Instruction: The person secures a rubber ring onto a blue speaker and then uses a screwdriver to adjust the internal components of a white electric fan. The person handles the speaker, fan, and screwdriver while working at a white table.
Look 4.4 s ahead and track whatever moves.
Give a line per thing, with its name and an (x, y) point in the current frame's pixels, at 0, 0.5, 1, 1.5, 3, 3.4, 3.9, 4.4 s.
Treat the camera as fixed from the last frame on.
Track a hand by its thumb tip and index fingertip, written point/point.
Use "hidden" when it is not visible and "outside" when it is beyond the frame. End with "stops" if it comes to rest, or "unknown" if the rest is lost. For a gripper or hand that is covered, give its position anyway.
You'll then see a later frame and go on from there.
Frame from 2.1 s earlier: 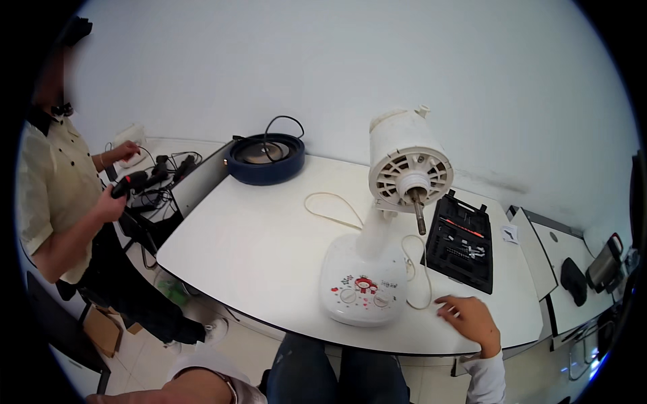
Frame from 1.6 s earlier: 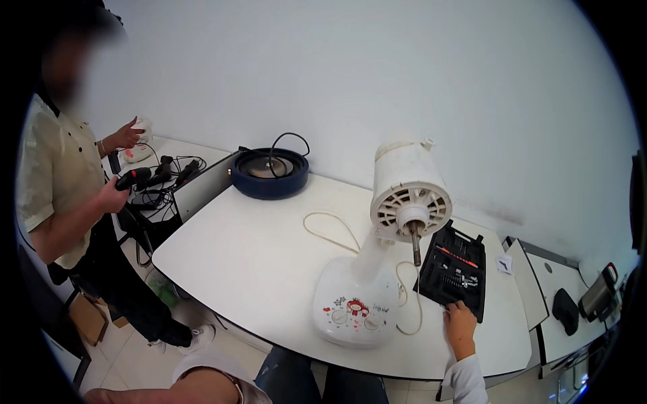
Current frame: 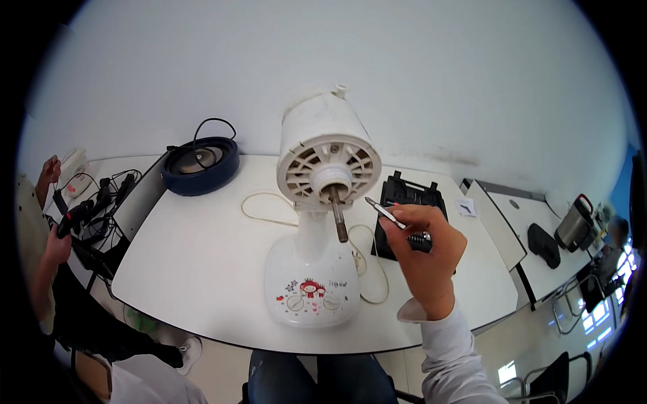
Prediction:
metal screwdriver bit: (385, 213) (378, 192) (364, 190) (370, 188) (369, 185) (367, 184) (369, 192) (366, 196)
right hand: (385, 219)/(397, 211) (373, 198)/(389, 198) (361, 195)/(381, 208) (366, 194)/(387, 207) (379, 177)/(366, 208) (377, 180)/(374, 194) (384, 195)/(372, 206) (375, 196)/(361, 217)

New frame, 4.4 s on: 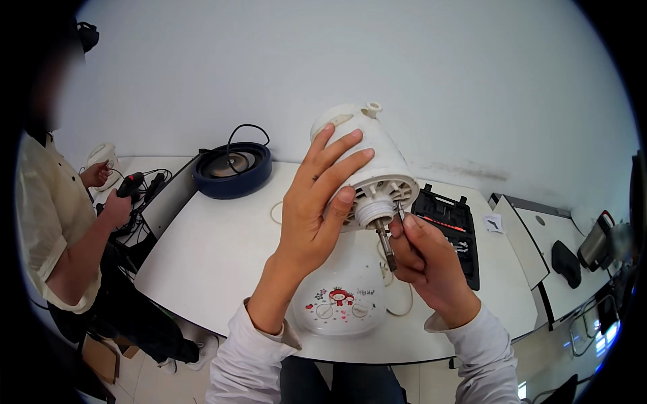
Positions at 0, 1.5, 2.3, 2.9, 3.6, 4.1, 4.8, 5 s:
metal screwdriver bit: (401, 214) (364, 337) (358, 349) (384, 377) (406, 399) (402, 402) outside (402, 401)
right hand: (410, 215)/(395, 235) (368, 346)/(358, 295) (362, 353)/(344, 300) (361, 374)/(354, 330) outside/(400, 376) outside/(392, 390) outside/(400, 381) outside/(378, 396)

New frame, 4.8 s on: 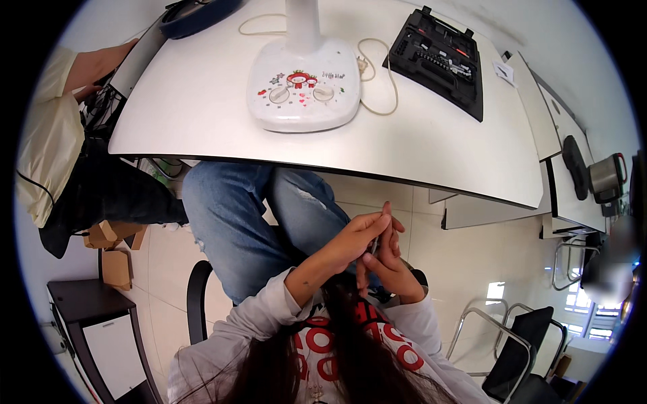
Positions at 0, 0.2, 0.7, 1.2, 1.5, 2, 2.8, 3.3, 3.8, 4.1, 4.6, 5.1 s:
metal screwdriver bit: (375, 245) (382, 241) (395, 232) hidden hidden hidden hidden hidden hidden hidden (450, 97) (420, 88)
left hand: (388, 204)/(398, 235) (385, 199)/(389, 237) (414, 200)/(413, 228) (418, 201)/(426, 216) (417, 215)/(420, 226) (421, 211)/(427, 226) (453, 276)/(480, 247) (469, 276)/(484, 236) (390, 191)/(418, 175) (352, 164)/(390, 113) (277, 90)/(325, 62) (241, 87)/(285, 52)
right hand: (364, 254)/(381, 213) (354, 258)/(354, 230) (388, 238)/(406, 207) (427, 227)/(422, 214) (387, 243)/(386, 232) (395, 238)/(392, 230) (472, 259)/(463, 237) (510, 212)/(497, 199) (443, 165)/(426, 166) (452, 111)/(442, 82) (457, 92)/(446, 57) (431, 80)/(417, 47)

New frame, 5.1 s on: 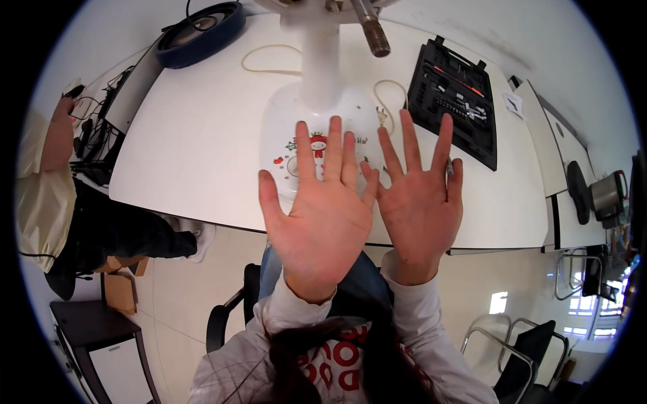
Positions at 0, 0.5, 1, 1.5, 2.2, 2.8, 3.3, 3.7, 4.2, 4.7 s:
metal screwdriver bit: (449, 168) (436, 193) (458, 217) (475, 237) (531, 269) (544, 276) (547, 274) (550, 273) hidden hidden
left hand: (259, 172)/(305, 122) (333, 272)/(310, 144) (428, 283)/(437, 187) (447, 287)/(444, 185) (495, 311)/(513, 235) (509, 294)/(520, 228) (539, 308)/(559, 250) (510, 303)/(531, 272) (482, 290)/(507, 253) (429, 242)/(443, 217)
right hand: (461, 160)/(448, 118) (469, 190)/(455, 128) unknown

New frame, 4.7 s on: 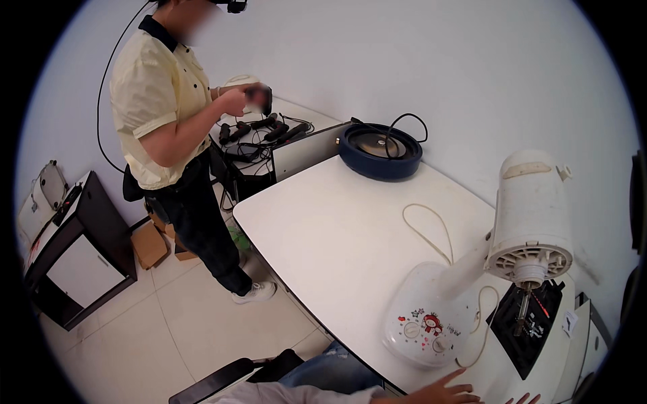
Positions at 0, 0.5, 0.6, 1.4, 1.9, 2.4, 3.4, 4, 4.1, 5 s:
white electric fan: (508, 263) (508, 263) (508, 263) (508, 263) (508, 263) (517, 267) (520, 246) stops
metal screwdriver bit: hidden hidden hidden (550, 325) (554, 303) (551, 320) (557, 274) (556, 273) stops
left hand: outside/(474, 403) outside/(60, 337) unknown
right hand: outside/(542, 403) outside/(511, 391) outside/(505, 394) (544, 327)/(553, 320) (546, 313)/(562, 302) (543, 326)/(560, 313) (552, 278)/(564, 271) (551, 275)/(564, 272) (550, 274)/(564, 271) (546, 268)/(560, 265)

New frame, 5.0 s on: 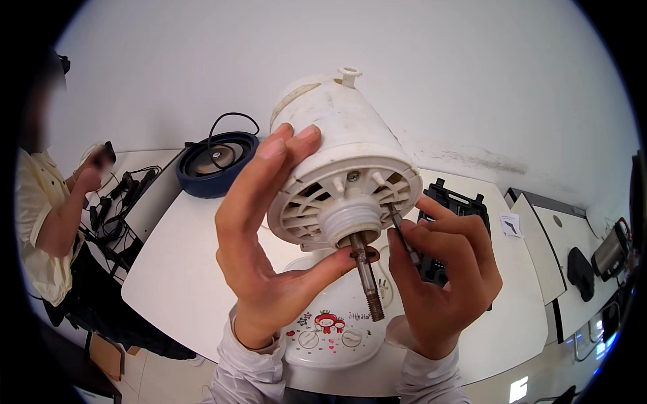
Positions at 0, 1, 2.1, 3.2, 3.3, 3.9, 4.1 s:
white electric fan: (342, 214) (341, 204) (357, 205) (355, 200) stops
metal screwdriver bit: (403, 234) (397, 223) (423, 212) (408, 199) (408, 199) (406, 197) (439, 200)
left hand: (370, 252)/(272, 143) (345, 238)/(334, 179) (375, 242)/(294, 127) (343, 219)/(345, 149) (342, 219)/(344, 149) (342, 219)/(337, 143) (342, 221)/(308, 122)
right hand: (392, 231)/(410, 223) (387, 226)/(404, 232) (410, 218)/(436, 223) (414, 208)/(421, 226) (414, 207)/(421, 225) (418, 200)/(416, 225) (433, 209)/(439, 211)

